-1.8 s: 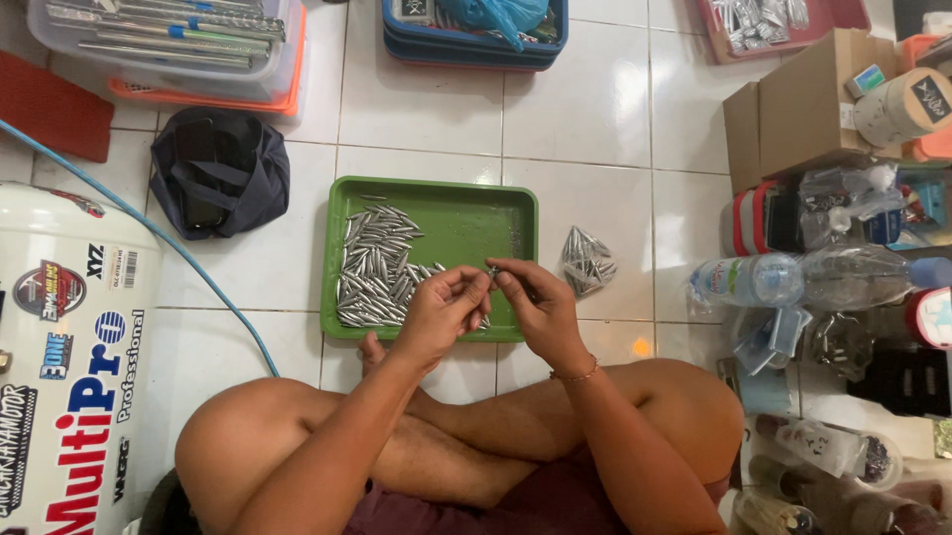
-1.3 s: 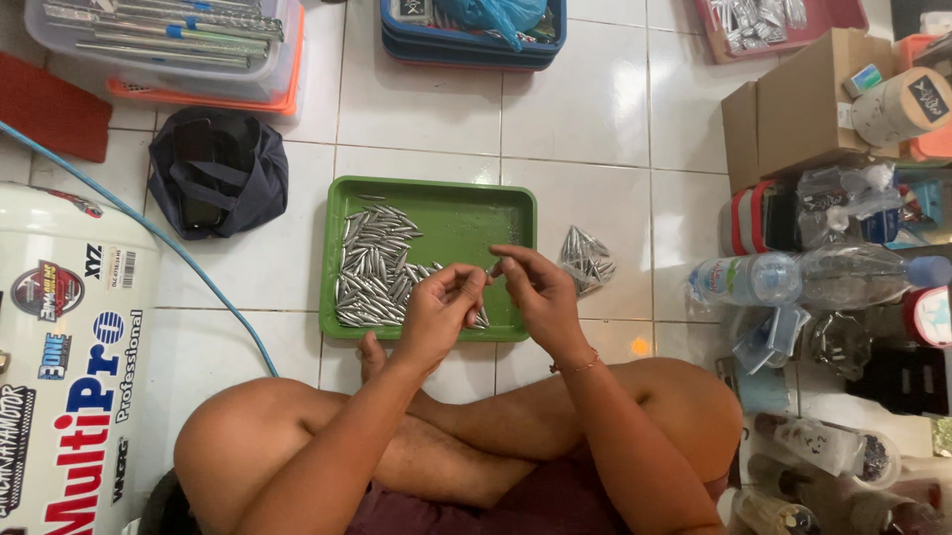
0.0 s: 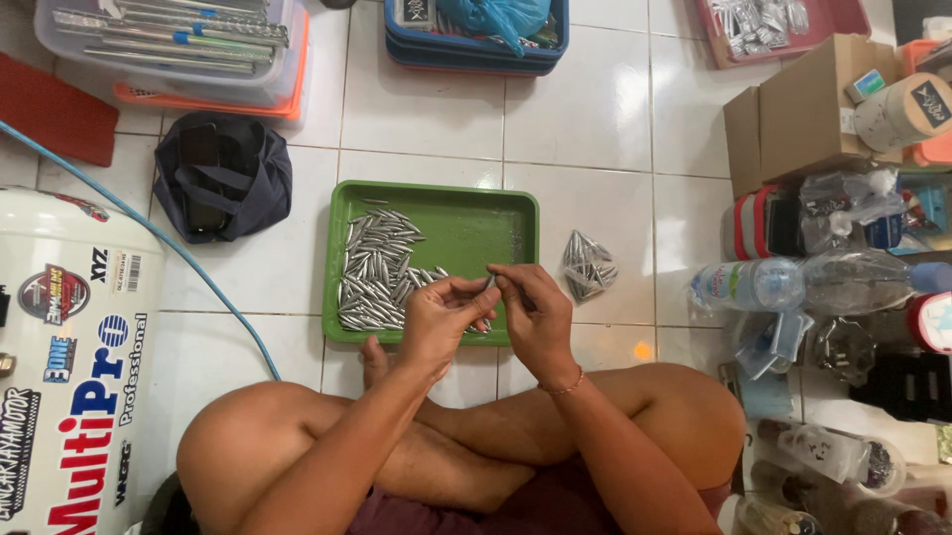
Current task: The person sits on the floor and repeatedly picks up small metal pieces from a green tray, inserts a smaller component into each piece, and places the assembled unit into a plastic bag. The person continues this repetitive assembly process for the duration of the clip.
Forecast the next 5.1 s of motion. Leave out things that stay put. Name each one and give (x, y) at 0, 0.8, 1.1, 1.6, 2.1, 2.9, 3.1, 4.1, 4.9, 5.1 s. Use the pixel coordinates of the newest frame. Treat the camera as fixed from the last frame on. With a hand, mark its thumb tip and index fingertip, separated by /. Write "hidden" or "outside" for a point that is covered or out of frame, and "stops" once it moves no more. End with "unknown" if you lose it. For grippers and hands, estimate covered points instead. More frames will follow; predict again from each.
left hand: (497, 292)/(489, 287) (479, 275)/(487, 283) (482, 276)/(489, 285) (485, 283)/(492, 291) (487, 290)/(493, 300) (488, 294)/(496, 296) (491, 291)/(497, 294) (491, 284)/(498, 285) (485, 281)/(493, 286) (491, 288)/(495, 293)
right hand: (502, 277)/(494, 267) (503, 280)/(489, 270) (502, 281)/(492, 272) (506, 287)/(495, 280) (500, 291)/(491, 287) (503, 288)/(493, 285) (507, 287)/(501, 285) (511, 271)/(501, 261) (504, 283)/(495, 275) (506, 288)/(500, 283)

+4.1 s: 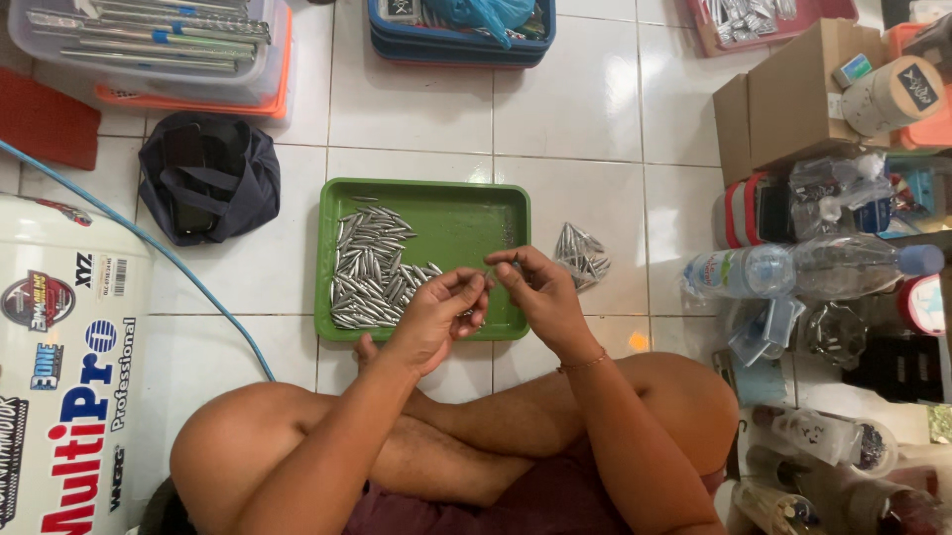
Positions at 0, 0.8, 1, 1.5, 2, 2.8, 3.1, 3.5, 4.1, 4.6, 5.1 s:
tapered silver metal piece: (485, 276) (483, 282) (486, 288) (483, 287) (478, 272) (479, 277) (479, 278) (474, 279) (458, 267) (468, 266) (484, 283)
left hand: (482, 279)/(489, 280) (476, 277)/(485, 281) (482, 283)/(487, 288) (478, 287)/(481, 293) (474, 271)/(479, 276) (473, 272)/(483, 285) (474, 272)/(482, 283) (481, 282)/(484, 277) (468, 269)/(468, 266) (471, 268)/(477, 266) (494, 287)/(495, 292)
right hand: (501, 266)/(492, 256) (495, 277)/(486, 270) (497, 282)/(491, 277) (494, 287)/(490, 283) (500, 266)/(484, 262) (487, 269)/(486, 263) (497, 268)/(493, 260) (494, 273)/(493, 266) (485, 282)/(482, 283) (485, 287)/(484, 286) (491, 269)/(489, 265)

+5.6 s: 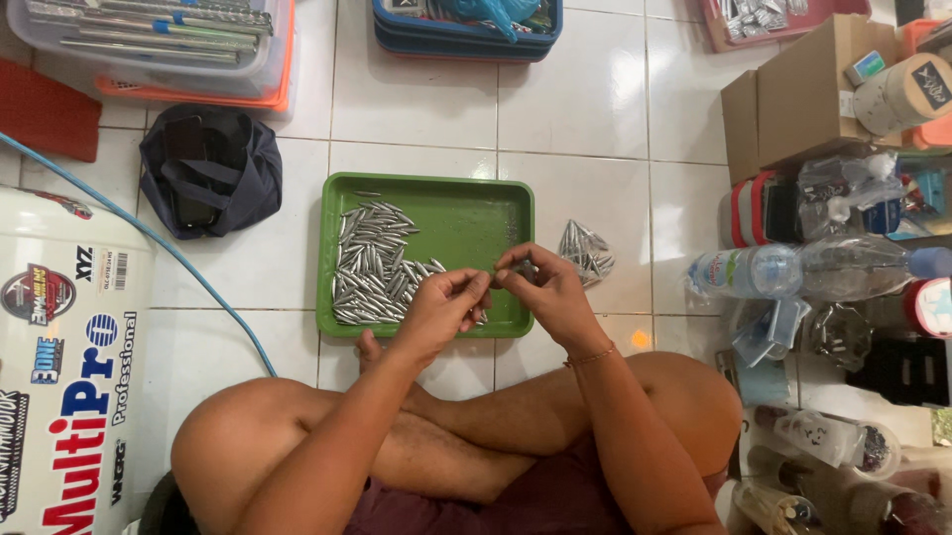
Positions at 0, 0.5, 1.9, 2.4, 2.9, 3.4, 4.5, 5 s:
small dark metal tool: (524, 267) (523, 268) (524, 264) (493, 268) (496, 275) (495, 288) (496, 265) (516, 269)
left hand: (486, 277)/(496, 283) (485, 274)/(493, 282) (485, 275)/(493, 271) (477, 266)/(485, 270) (480, 270)/(486, 278) (484, 286)/(482, 299) (480, 267)/(488, 276) (486, 276)/(494, 279)
right hand: (496, 272)/(499, 261) (497, 270)/(497, 263) (498, 272)/(496, 262) (498, 269)/(488, 258) (494, 274)/(488, 266) (493, 285)/(487, 283) (501, 263)/(493, 258) (495, 269)/(489, 266)

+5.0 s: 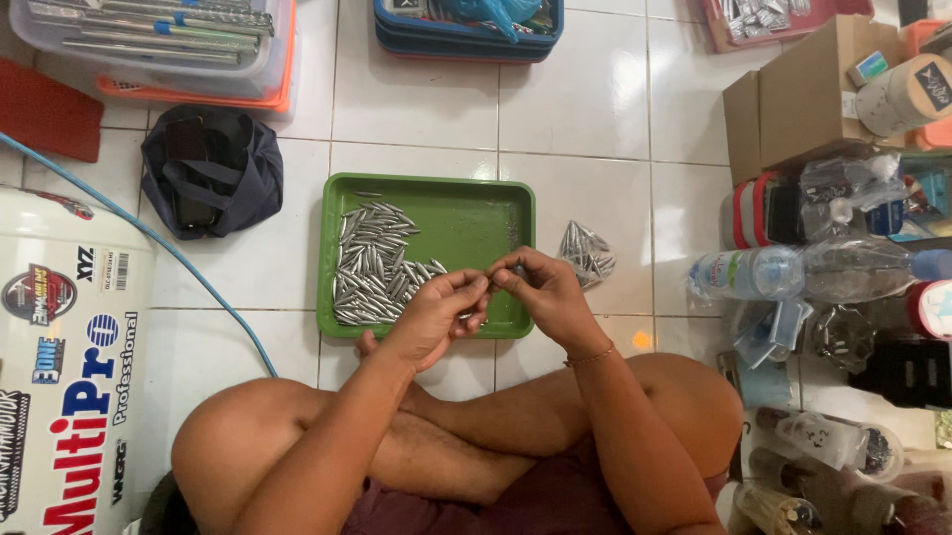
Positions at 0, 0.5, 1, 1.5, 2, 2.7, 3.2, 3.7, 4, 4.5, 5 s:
small dark metal tool: (516, 270) (521, 265) (489, 266) (490, 270) (490, 277) (495, 281) (493, 287) (491, 290) (493, 276) (486, 266) (506, 262)
left hand: (486, 278)/(494, 280) (484, 280)/(493, 278) (474, 268)/(484, 268) (474, 267)/(485, 273) (476, 273)/(485, 279) (483, 282)/(488, 289) (485, 287)/(485, 297) (484, 293)/(484, 302) (485, 282)/(483, 289) (473, 270)/(481, 280) (477, 276)/(478, 281)
right hand: (495, 271)/(489, 267) (500, 269)/(492, 267) (500, 271)/(486, 255) (495, 271)/(484, 259) (495, 277)/(484, 265) (496, 282)/(487, 274) (496, 289)/(488, 283) (494, 289)/(485, 288) (498, 275)/(488, 274) (497, 266)/(482, 260) (499, 262)/(483, 255)

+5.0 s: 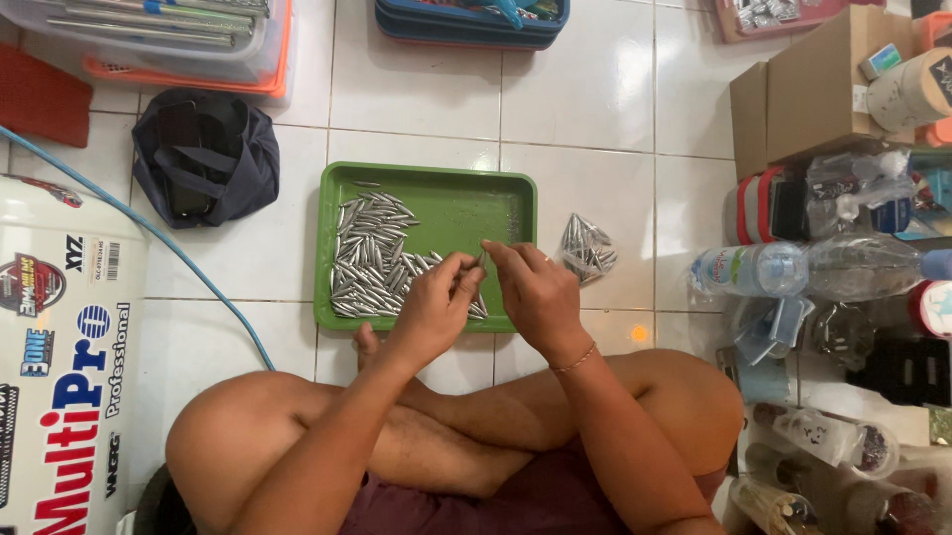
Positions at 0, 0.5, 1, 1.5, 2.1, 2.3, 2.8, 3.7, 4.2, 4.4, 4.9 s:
tapered silver metal piece: (479, 262) (477, 256) (483, 265) (485, 272) (487, 278) (488, 283) (481, 283) (485, 272) (477, 270) (477, 270) (458, 258)
small dark metal tool: (509, 257) (526, 253) (517, 259) (494, 273) (496, 277) (497, 282) (492, 281) (494, 267) (496, 264) (514, 269) (516, 275)
left hand: (480, 270)/(480, 275) (474, 267)/(479, 267) (480, 270)/(489, 272) (481, 268)/(492, 279) (480, 271)/(491, 283) (485, 273)/(492, 288) (479, 284)/(485, 300) (479, 269)/(491, 287) (473, 268)/(482, 278) (478, 273)/(485, 277) (472, 269)/(461, 241)
right hand: (502, 257)/(485, 249) (513, 247)/(504, 228) (494, 260)/(492, 248) (501, 269)/(489, 255) (500, 276)/(489, 266) (501, 281)/(491, 274) (495, 281)/(487, 277) (503, 265)/(489, 260) (501, 262)/(484, 250) (490, 268)/(487, 256) (485, 277)/(486, 271)

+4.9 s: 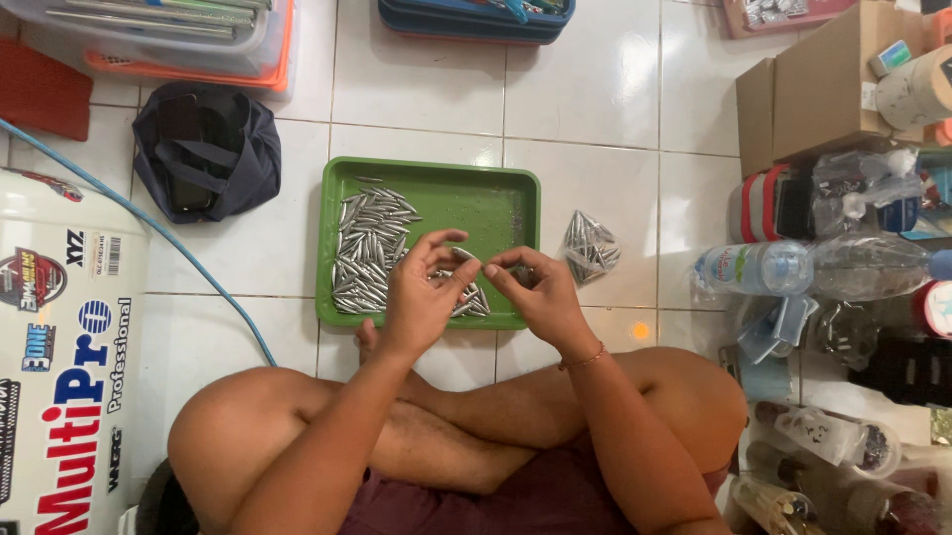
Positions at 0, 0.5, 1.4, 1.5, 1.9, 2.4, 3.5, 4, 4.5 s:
small dark metal tool: (521, 272) (533, 265) (619, 241) (627, 238) (568, 246) (520, 242) (513, 244) (492, 249) (494, 252)
tapered silver metal piece: hidden hidden (607, 239) (611, 239) (509, 230) (475, 241) (492, 260) stops
left hand: (477, 265)/(466, 237) (474, 262)/(469, 243) (448, 273)/(434, 282) (452, 262)/(444, 266) (497, 248)/(501, 224) (471, 245)/(485, 242) (490, 261)/(502, 277) (493, 260)/(489, 255) (496, 264)/(489, 260)
right hand: (490, 274)/(490, 267) (503, 258)/(499, 256) (607, 251)/(615, 253) (620, 248)/(627, 247) (524, 242)/(521, 247) (531, 238)/(512, 228) (520, 246)/(507, 232) (502, 256)/(493, 240) (503, 255)/(493, 245)

